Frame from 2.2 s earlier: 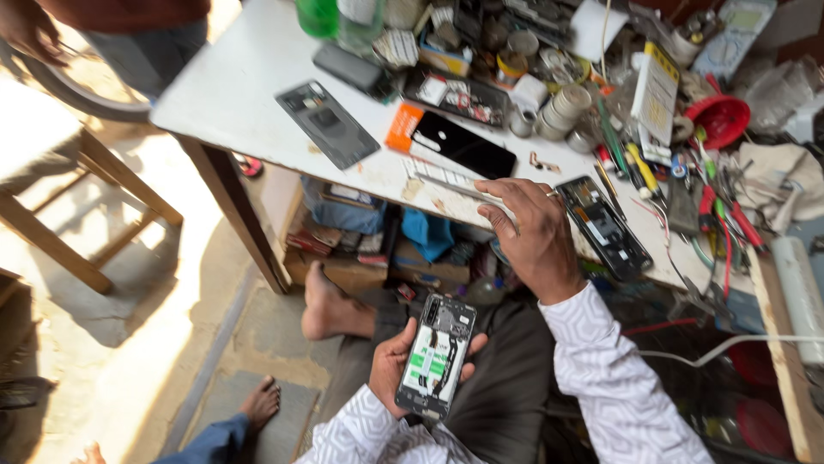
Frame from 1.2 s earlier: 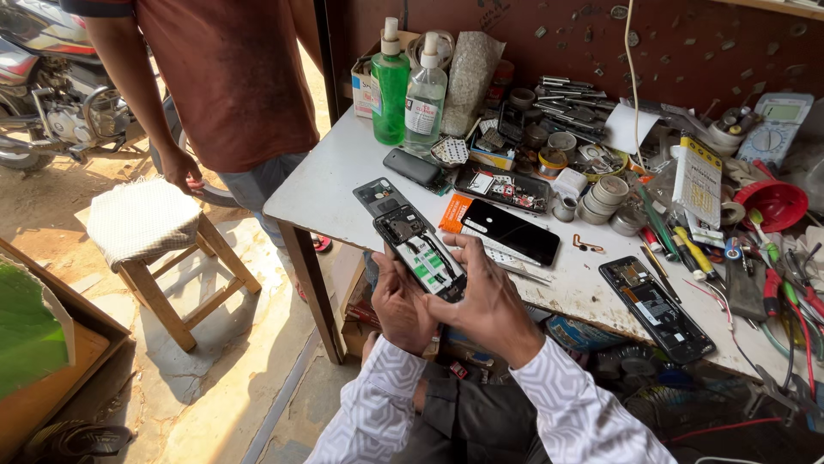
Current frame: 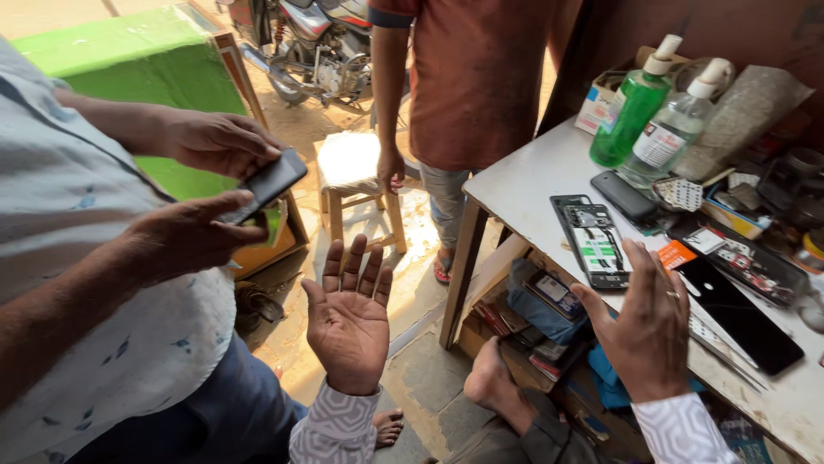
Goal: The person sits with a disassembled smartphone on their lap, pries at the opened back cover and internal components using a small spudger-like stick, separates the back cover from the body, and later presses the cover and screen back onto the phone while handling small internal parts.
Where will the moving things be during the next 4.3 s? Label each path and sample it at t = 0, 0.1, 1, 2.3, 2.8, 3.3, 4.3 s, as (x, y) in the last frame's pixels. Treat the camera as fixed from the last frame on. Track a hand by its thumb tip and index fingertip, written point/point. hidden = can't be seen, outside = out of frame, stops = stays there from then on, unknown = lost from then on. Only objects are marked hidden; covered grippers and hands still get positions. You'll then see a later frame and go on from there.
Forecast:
small black keypad phone: (265, 186) (265, 186) (605, 414) (660, 442) (652, 436) (659, 439) (642, 431)
left hand: (303, 280)/(340, 245) (292, 287)/(334, 246) (530, 407)/(531, 385) (584, 461)/(590, 438) (576, 452)/(588, 440) (581, 442)/(599, 437) (581, 446)/(592, 412)
right hand: (578, 291)/(630, 245) (581, 337)/(624, 298) outside/(594, 439) outside/(609, 452) outside/(611, 462) outside/(620, 462) outside/(608, 462)

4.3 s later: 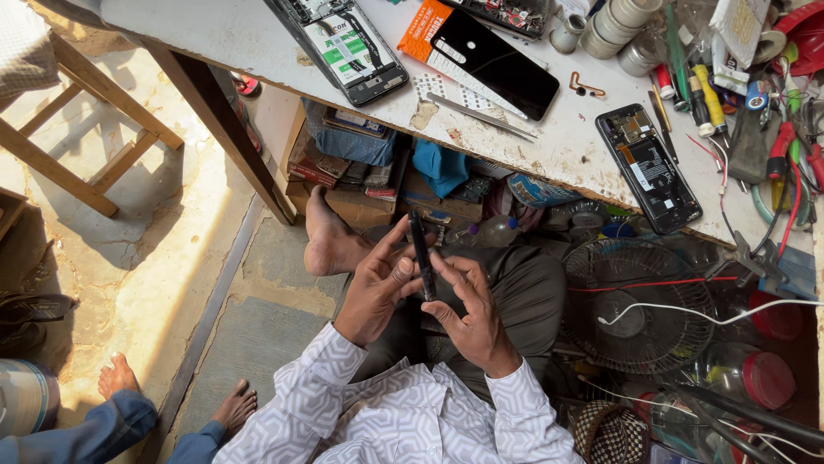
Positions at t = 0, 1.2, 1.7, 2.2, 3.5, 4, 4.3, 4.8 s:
small black keypad phone: (422, 255) (429, 267) (431, 266) (429, 272) (439, 269) (444, 279) (437, 285) (438, 287)
left hand: (407, 260)/(410, 221) (417, 273)/(431, 231) (427, 276)/(433, 231) (417, 267)/(418, 219) (411, 255)/(412, 219) (419, 262)/(427, 233) (383, 255)/(432, 231) (396, 269)/(434, 238)
right hand: (422, 307)/(434, 256) (424, 300)/(436, 256) (432, 297)/(438, 256) (425, 329)/(435, 254) (483, 296)/(460, 271) (477, 304)/(458, 283) (432, 319)/(448, 295) (424, 309)/(443, 283)

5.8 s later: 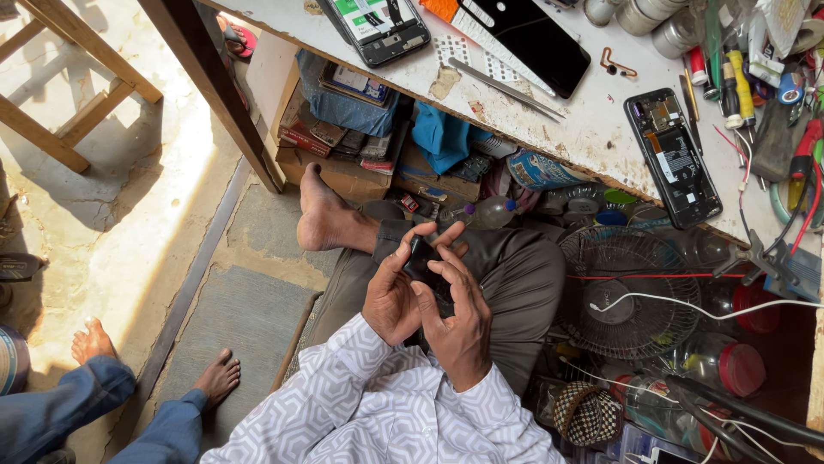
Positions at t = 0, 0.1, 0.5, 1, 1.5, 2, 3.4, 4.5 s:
left hand: (400, 245)/(431, 225) (401, 246)/(430, 228) (404, 245)/(429, 226) (432, 274)/(438, 214) (398, 228)/(423, 211) (393, 226)/(422, 221) (396, 241)/(412, 243) (440, 278)/(417, 220)
right hand: (418, 286)/(435, 263) (418, 285)/(435, 262) (419, 280)/(436, 261) (443, 281)/(448, 257) (442, 304)/(445, 258) (446, 288)/(444, 252) (453, 271)/(460, 230) (452, 289)/(469, 253)

